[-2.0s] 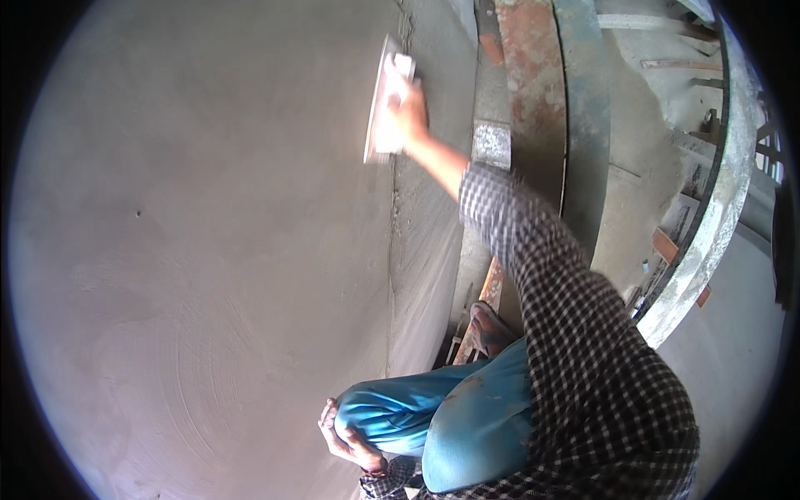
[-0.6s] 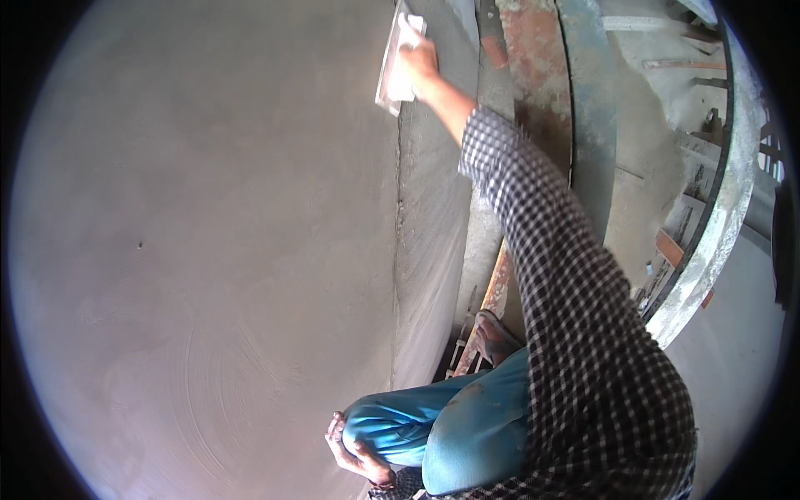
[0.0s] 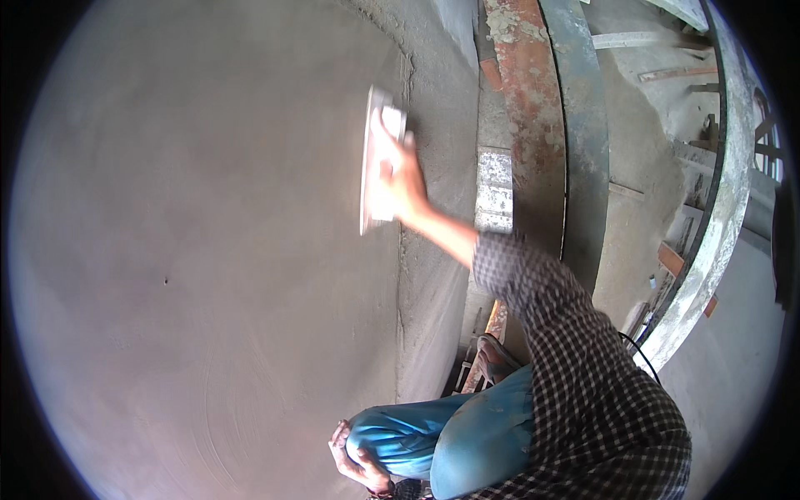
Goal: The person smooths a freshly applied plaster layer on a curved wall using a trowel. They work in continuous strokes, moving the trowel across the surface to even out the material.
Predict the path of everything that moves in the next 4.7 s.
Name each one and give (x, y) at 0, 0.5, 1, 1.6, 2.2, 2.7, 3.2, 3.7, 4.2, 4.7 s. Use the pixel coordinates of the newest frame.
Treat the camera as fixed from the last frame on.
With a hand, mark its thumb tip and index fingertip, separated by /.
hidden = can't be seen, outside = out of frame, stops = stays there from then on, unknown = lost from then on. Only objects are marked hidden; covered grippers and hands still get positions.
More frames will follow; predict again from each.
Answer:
metal plastering trowel with white handle: (381, 160) (371, 183) (375, 185) (392, 144) (409, 85) (413, 84) (410, 137) (422, 101) (409, 88) (383, 29)
right hand: (385, 160)/(378, 114) (376, 176)/(366, 131) (380, 173)/(376, 129) (395, 141)/(391, 98) (409, 82)/(408, 58) (414, 87)/(415, 58) (412, 141)/(410, 103) (415, 103)/(418, 83) (406, 88)/(410, 64) (382, 30)/outside

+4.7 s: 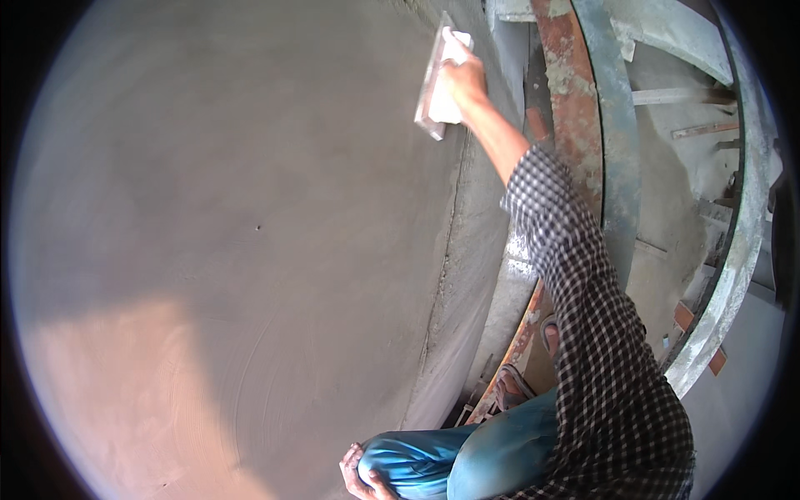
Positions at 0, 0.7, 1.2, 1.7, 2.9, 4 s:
metal plastering trowel with white handle: (441, 77) (277, 78) (344, 38) (251, 5) (200, 164) (154, 243)
left hand: (368, 466)/(362, 452) (371, 467)/(359, 451) (378, 432)/(368, 416) (391, 418)/(383, 403) (374, 448)/(370, 431) (371, 446)/(367, 429)
right hand: (441, 78)/(440, 49) (293, 93)/(244, 42) (345, 34)/outside outside (213, 150)/(151, 89) (193, 262)/(114, 233)

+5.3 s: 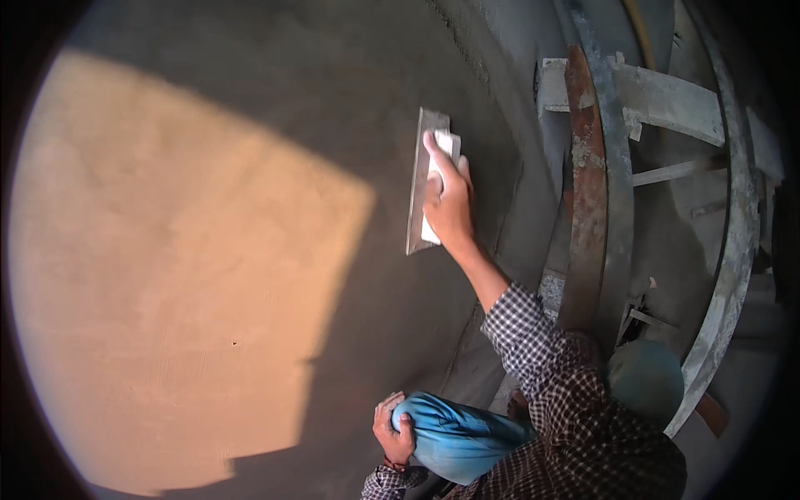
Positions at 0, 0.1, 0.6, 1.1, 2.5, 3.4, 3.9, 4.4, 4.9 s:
metal plastering trowel with white handle: (432, 181) (435, 200) (400, 232) (396, 179) (433, 209) (421, 248) (395, 201) (448, 155) (445, 203)
right hand: (422, 163)/(408, 120) (433, 190)/(424, 149) (413, 232)/(393, 192) (411, 186)/(394, 145) (426, 217)/(418, 174) (427, 241)/(420, 203) (417, 219)/(398, 176) (446, 157)/(439, 116) (452, 195)/(448, 154)

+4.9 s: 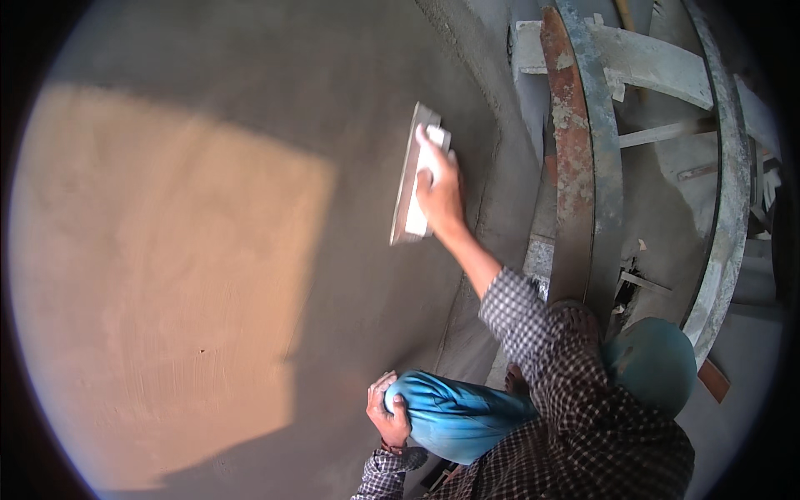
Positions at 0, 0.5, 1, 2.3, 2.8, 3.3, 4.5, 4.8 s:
metal plastering trowel with white handle: (419, 175) (396, 255) (366, 243) (330, 225) (410, 215) (430, 211) (453, 172) (392, 206)
right hand: (425, 166)/(417, 124) (404, 253)/(387, 217) (385, 260)/(358, 228) (351, 257)/(331, 218) (411, 235)/(407, 194) (429, 223)/(430, 182) (439, 179)/(441, 142) (405, 218)/(395, 173)

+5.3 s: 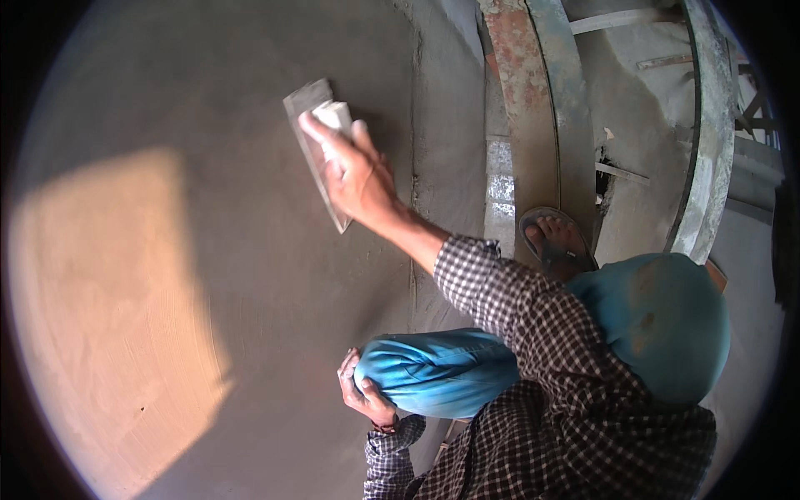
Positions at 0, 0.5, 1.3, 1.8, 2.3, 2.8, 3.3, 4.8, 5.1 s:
metal plastering trowel with white handle: (324, 150) (385, 173) (370, 201) (362, 242) (346, 230) (378, 170) (393, 137) (400, 157) (413, 136)
right hand: (340, 168)/(322, 122) (382, 172)/(376, 130) (368, 198)/(359, 157) (368, 235)/(361, 192) (358, 232)/(344, 191) (367, 179)/(360, 138) (388, 136)/(385, 102) (409, 149)/(412, 118) (411, 136)/(413, 109)

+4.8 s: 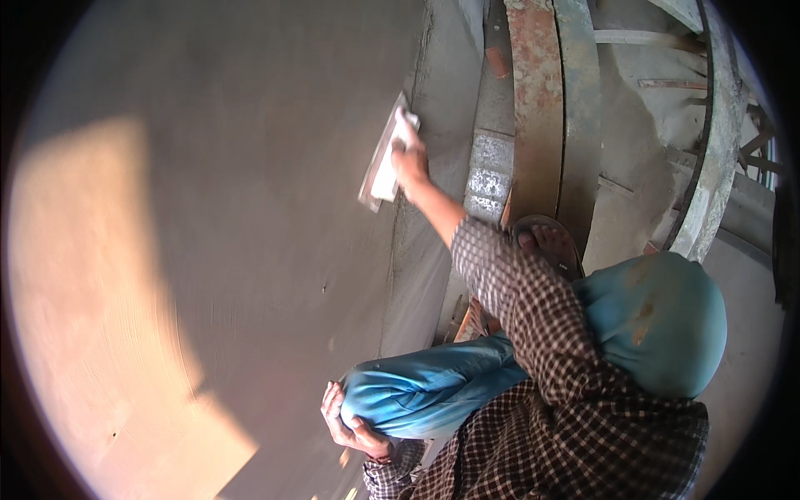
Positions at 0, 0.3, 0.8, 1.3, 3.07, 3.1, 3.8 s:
metal plastering trowel with white handle: (388, 154) (403, 130) (402, 128) (392, 139) (424, 104) (416, 118) (415, 98)
left hand: (354, 417)/(343, 389) (354, 418)/(342, 393) (356, 417)/(341, 390) (355, 418)/(341, 392) (368, 427)/(350, 402) (367, 427)/(348, 402) (362, 423)/(345, 400)
right hand: (398, 146)/(405, 110) (400, 130)/(405, 100) (400, 129)/(410, 99) (394, 140)/(400, 106) (427, 98)/(431, 70) (423, 109)/(427, 80) (418, 88)/(423, 68)

